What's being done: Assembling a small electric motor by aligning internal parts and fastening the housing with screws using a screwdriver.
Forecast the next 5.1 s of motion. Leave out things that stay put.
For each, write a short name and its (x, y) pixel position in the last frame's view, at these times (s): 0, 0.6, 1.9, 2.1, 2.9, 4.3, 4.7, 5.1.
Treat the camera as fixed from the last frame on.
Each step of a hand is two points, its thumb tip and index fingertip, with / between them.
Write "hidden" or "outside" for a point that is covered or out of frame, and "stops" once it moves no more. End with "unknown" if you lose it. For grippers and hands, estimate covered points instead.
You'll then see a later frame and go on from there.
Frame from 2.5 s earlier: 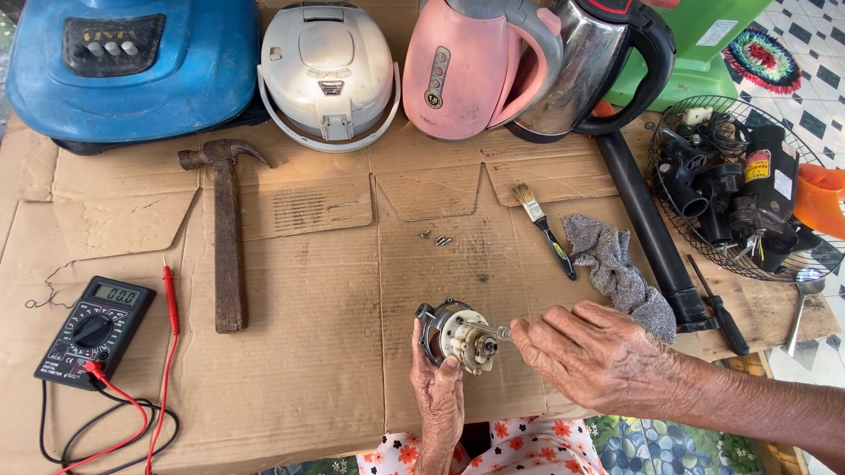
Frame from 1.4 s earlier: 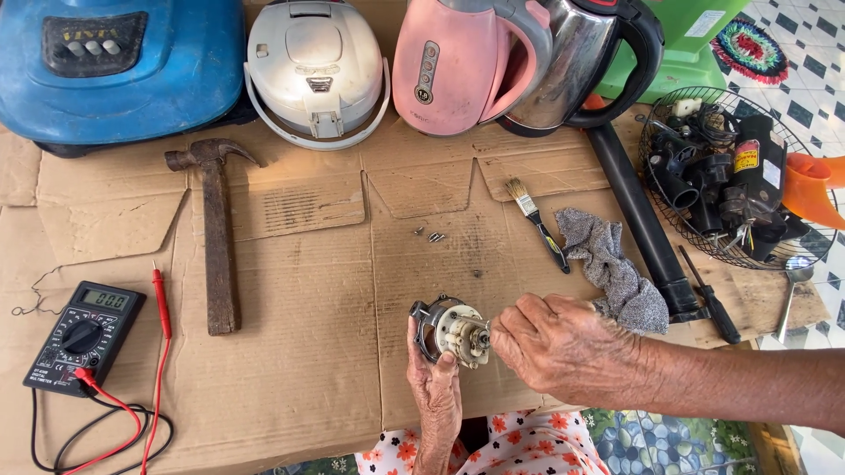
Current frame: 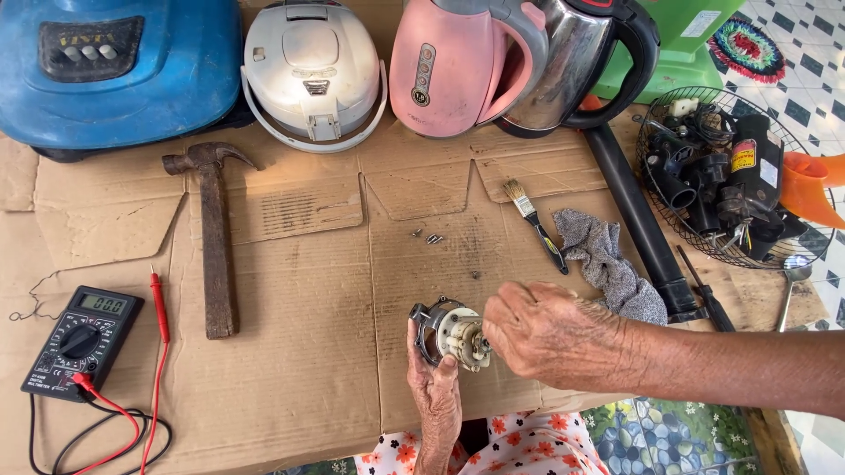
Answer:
right hand: (517, 315)/(528, 330) (491, 330)/(519, 340) (496, 303)/(493, 317) (468, 320)/(483, 307) (477, 304)/(491, 323) (518, 299)/(497, 316) (512, 304)/(495, 319) (474, 330)/(495, 330)

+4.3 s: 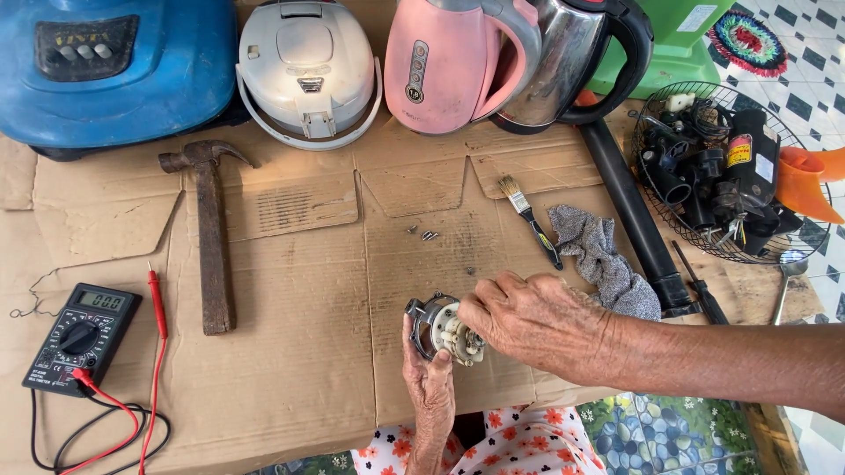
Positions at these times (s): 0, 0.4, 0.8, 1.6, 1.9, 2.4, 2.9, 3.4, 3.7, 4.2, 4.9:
small electric motor with white plastic gear housing: (445, 330) (441, 330) (435, 329) (438, 330) (439, 328) (447, 329) (414, 286) (432, 274) (433, 253) (459, 248) (470, 277)
thin silver screwdriver: hidden hidden hidden hidden hidden (491, 306) (502, 252) (508, 253) (508, 253) hidden hidden
left hand: (444, 349)/(408, 312) (442, 350)/(405, 313) (441, 351)/(404, 314) (441, 349)/(403, 314) (441, 348)/(404, 314) (444, 351)/(406, 313) (417, 310)/(370, 271) (431, 293)/(391, 248) (426, 268)/(402, 225) (442, 257)/(436, 212) (456, 282)/(455, 236)
right hand: (511, 293)/(490, 310) (505, 299)/(488, 313) (467, 323)/(487, 324) (494, 306)/(500, 324) (489, 312)/(502, 317) (529, 311)/(517, 305) (507, 262)/(507, 245) (471, 274)/(462, 269) (469, 271)/(471, 267) (501, 272)/(499, 266) (478, 258)/(474, 262)

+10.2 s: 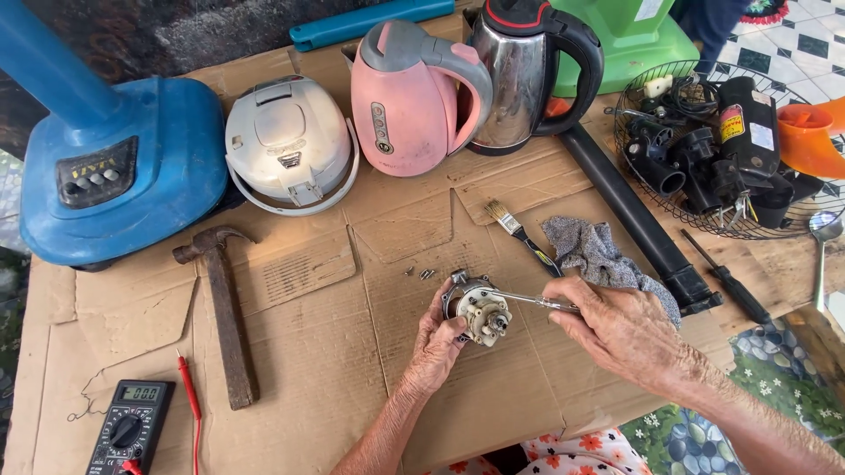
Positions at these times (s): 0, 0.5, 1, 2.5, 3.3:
thin silver screwdriver: (531, 300) (511, 298) stops
right hand: (556, 314)/(556, 297) (544, 299)/(536, 293) (548, 288)/(539, 292) (534, 299)/(529, 290) (532, 302)/(528, 290)

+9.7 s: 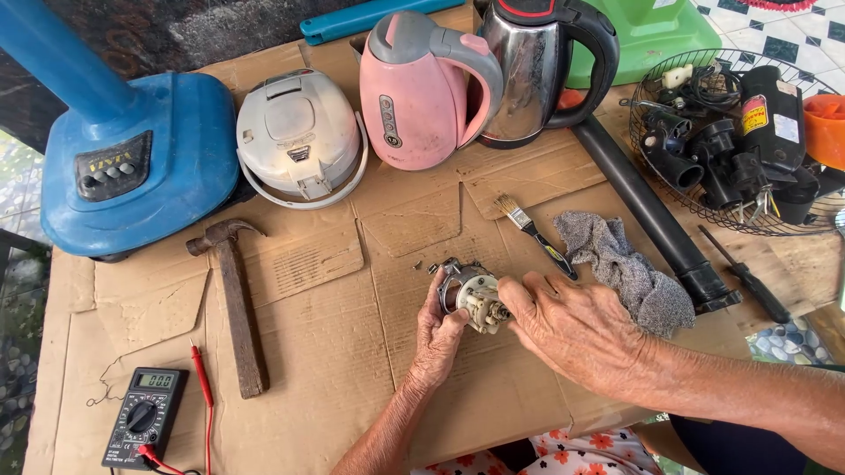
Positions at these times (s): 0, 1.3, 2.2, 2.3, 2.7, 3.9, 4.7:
right hand: (532, 309)/(520, 295) (505, 306)/(514, 286) (512, 298)/(528, 290) (515, 306)/(524, 290) (504, 303)/(523, 281) (508, 309)/(520, 304) (527, 305)/(531, 294)

